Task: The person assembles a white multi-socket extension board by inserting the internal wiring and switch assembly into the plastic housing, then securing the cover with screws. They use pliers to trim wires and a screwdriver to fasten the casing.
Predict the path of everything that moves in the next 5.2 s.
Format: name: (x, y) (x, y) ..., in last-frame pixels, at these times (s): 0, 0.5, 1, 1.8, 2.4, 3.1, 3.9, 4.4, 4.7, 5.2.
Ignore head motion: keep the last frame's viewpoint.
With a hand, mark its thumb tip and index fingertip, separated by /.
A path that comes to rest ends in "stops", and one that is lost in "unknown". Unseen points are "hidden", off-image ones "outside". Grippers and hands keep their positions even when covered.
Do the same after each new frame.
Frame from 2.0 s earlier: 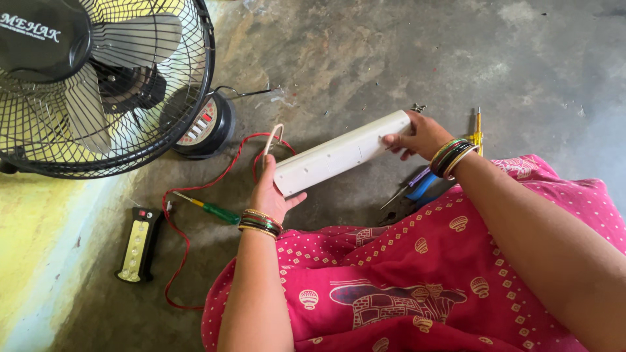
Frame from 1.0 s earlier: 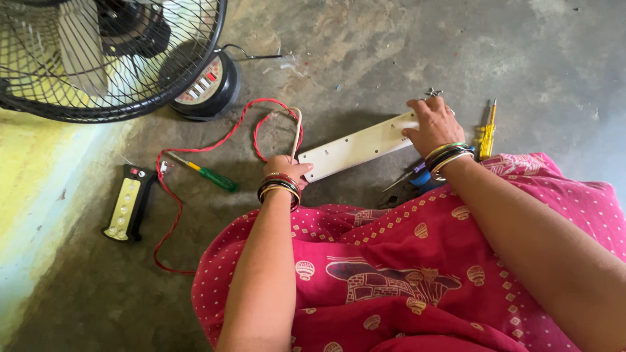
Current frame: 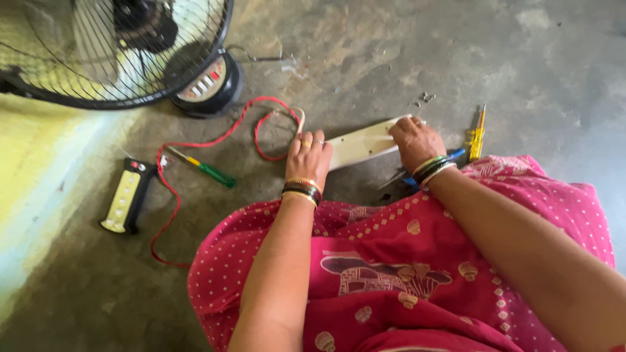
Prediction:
white extension board with red cord: (357, 146) (355, 136) (359, 143) (360, 141) (368, 131) (362, 133) (362, 134) (363, 133) stops
small metal screw: hidden hidden hidden hidden (433, 92) (406, 107) (400, 107) (408, 108) stops
left hand: (322, 153)/(323, 146) (319, 155)/(320, 154) (314, 155)/(317, 144) (312, 150)/(317, 140) (321, 158)/(320, 135) stops
right hand: (402, 139)/(390, 132) (392, 140)/(389, 126) (397, 148)/(388, 111) (396, 139)/(393, 110) (440, 94)/(436, 87) (411, 104)/(408, 102) (409, 109)/(404, 104) (421, 95)/(416, 91) (440, 94)/(440, 86) (437, 94)/(438, 93)

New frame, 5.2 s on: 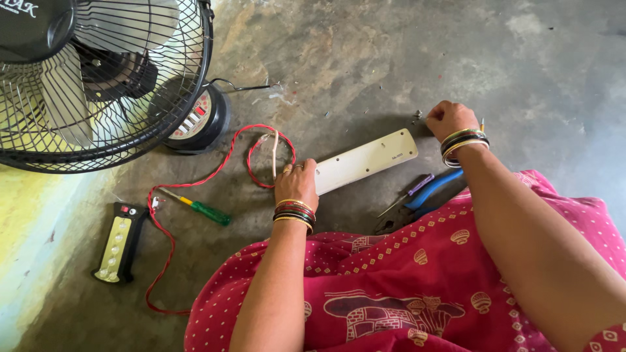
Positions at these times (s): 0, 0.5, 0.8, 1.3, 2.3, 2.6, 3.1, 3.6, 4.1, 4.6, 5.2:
small metal screw: (426, 120) (413, 151) (410, 151) (409, 151) hidden hidden (413, 151) (413, 151) (413, 151) (413, 151) hidden
small metal screw: hidden hidden hidden hidden (393, 123) (352, 152) (339, 160) (339, 159) (339, 159) (339, 159) hidden
small metal screw: hidden hidden hidden hidden hidden hidden hidden hidden hidden (418, 107) (371, 168)
left hand: (310, 188)/(309, 168) (308, 180)/(309, 168) (308, 180)/(308, 169) (312, 189)/(309, 168) (313, 192)/(309, 169) (308, 183)/(310, 169) (310, 184)/(311, 167) (310, 183)/(310, 170) (317, 195)/(311, 170) (315, 192)/(312, 169) (313, 175)/(313, 161)
right hand: (430, 119)/(432, 117) (416, 153)/(421, 150) (414, 150)/(419, 147) (412, 149)/(421, 144) (395, 124)/(393, 116) (358, 154)/(354, 150) (338, 157)/(337, 154) (369, 136)/(368, 130) (418, 116)/(419, 111) (419, 104)/(422, 103) (374, 168)/(374, 164)

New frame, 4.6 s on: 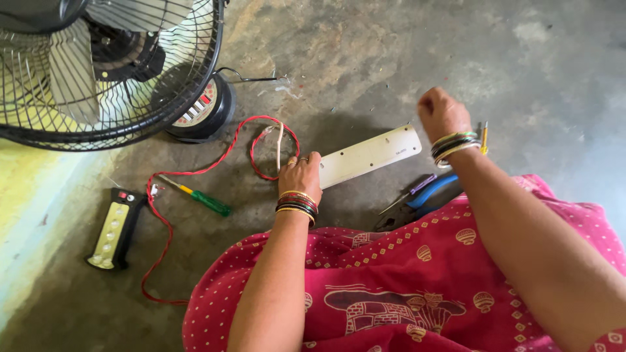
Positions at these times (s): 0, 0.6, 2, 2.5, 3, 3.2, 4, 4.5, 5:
small metal screw: (420, 106) (372, 164) (369, 160) (371, 163) (371, 162) (371, 162) hidden hidden hidden
small metal screw: hidden hidden hidden hidden hidden (428, 113) (344, 153) (299, 166) (303, 170)
left hand: (316, 186)/(313, 163) (315, 169)/(315, 156) (313, 172)/(313, 156) (314, 174)/(315, 157) (313, 175)/(313, 161) (314, 177)/(312, 159) (306, 186)/(291, 162) (299, 171)/(295, 161) (304, 178)/(297, 166)
right hand: (421, 103)/(423, 102) (375, 164)/(375, 160) (374, 157)/(372, 154) (373, 161)/(372, 158) (414, 119)/(415, 113) (428, 117)/(432, 109) (347, 157)/(346, 149) (299, 167)/(298, 164) (313, 163)/(308, 156)

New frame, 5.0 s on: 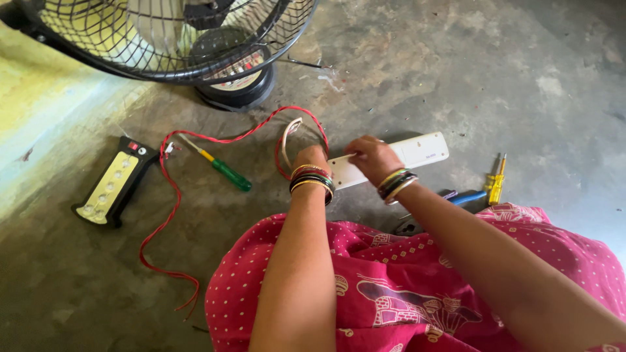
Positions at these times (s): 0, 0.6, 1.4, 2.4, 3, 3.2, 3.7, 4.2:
purple-handled screwdriver: (429, 204) (429, 204) (429, 204) (429, 204) (429, 204) (429, 204) (429, 204) (429, 187)
small metal screw: (463, 135) (465, 139) (351, 184) (343, 179) (342, 186) (342, 186) hidden hidden
left hand: (328, 173)/(323, 160) (326, 178)/(318, 163) (328, 174)/(322, 161) (328, 169)/(325, 159) (331, 173)/(326, 161) (330, 174)/(323, 160) (335, 178)/(327, 151) (328, 190)/(322, 147)
right hand: (350, 158)/(347, 151) (464, 143)/(468, 136) (351, 186)/(355, 181) (344, 178)/(353, 173) (355, 182)/(357, 176) (393, 183)/(393, 175) (438, 192)/(436, 184) (425, 188)/(424, 181)

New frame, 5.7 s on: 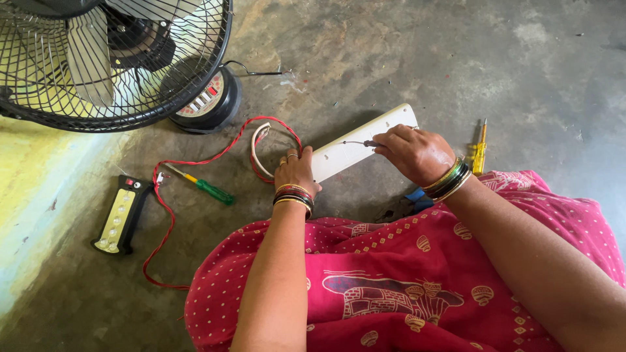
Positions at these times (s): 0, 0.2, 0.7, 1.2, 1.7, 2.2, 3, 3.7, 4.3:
white extension board with red cord: (358, 146) (359, 145) (359, 145) (358, 146) (358, 146) (357, 147) (356, 148) (320, 132) (249, 131)
purple-handled screwdriver: (370, 144) (370, 142) (368, 143) (370, 143) (367, 142) (368, 143) (367, 143) (355, 140) (265, 196)
left hand: (318, 190)/(308, 149) (318, 190)/(307, 150) (318, 190)/(308, 152) (317, 190)/(308, 153) (317, 190)/(307, 152) (317, 190)/(307, 153) (316, 191)/(307, 155) (290, 176)/(273, 149) (223, 187)/(190, 158)
right hand: (378, 150)/(378, 138) (379, 150)/(374, 142) (373, 151)/(390, 145) (375, 151)/(381, 139) (383, 147)/(366, 136) (370, 141)/(389, 143) (361, 140)/(384, 140) (382, 120)/(395, 129) (326, 106)/(336, 120)

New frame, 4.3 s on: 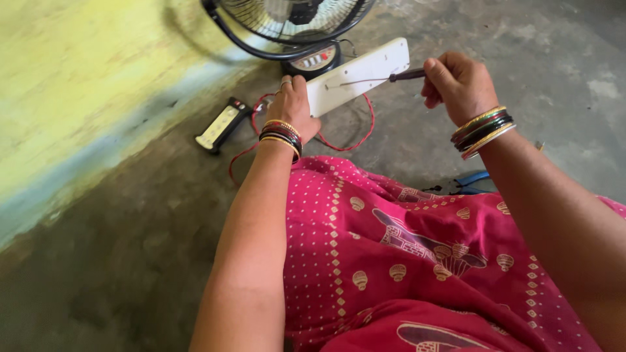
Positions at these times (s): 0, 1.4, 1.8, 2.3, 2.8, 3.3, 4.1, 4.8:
white extension board with red cord: (350, 80) (289, 148) (292, 156) (292, 158) stops
purple-handled screwdriver: (391, 78) (354, 127) (344, 130) (350, 120) stops
left hand: (312, 119)/(299, 87) (261, 178)/(248, 156) (260, 194)/(247, 170) (260, 198)/(248, 173) stops
right hand: (430, 61)/(430, 79) (378, 112)/(373, 111) (360, 130)/(361, 122) (363, 125)/(365, 116) (364, 125)/(366, 116) (362, 129)/(361, 121) stops

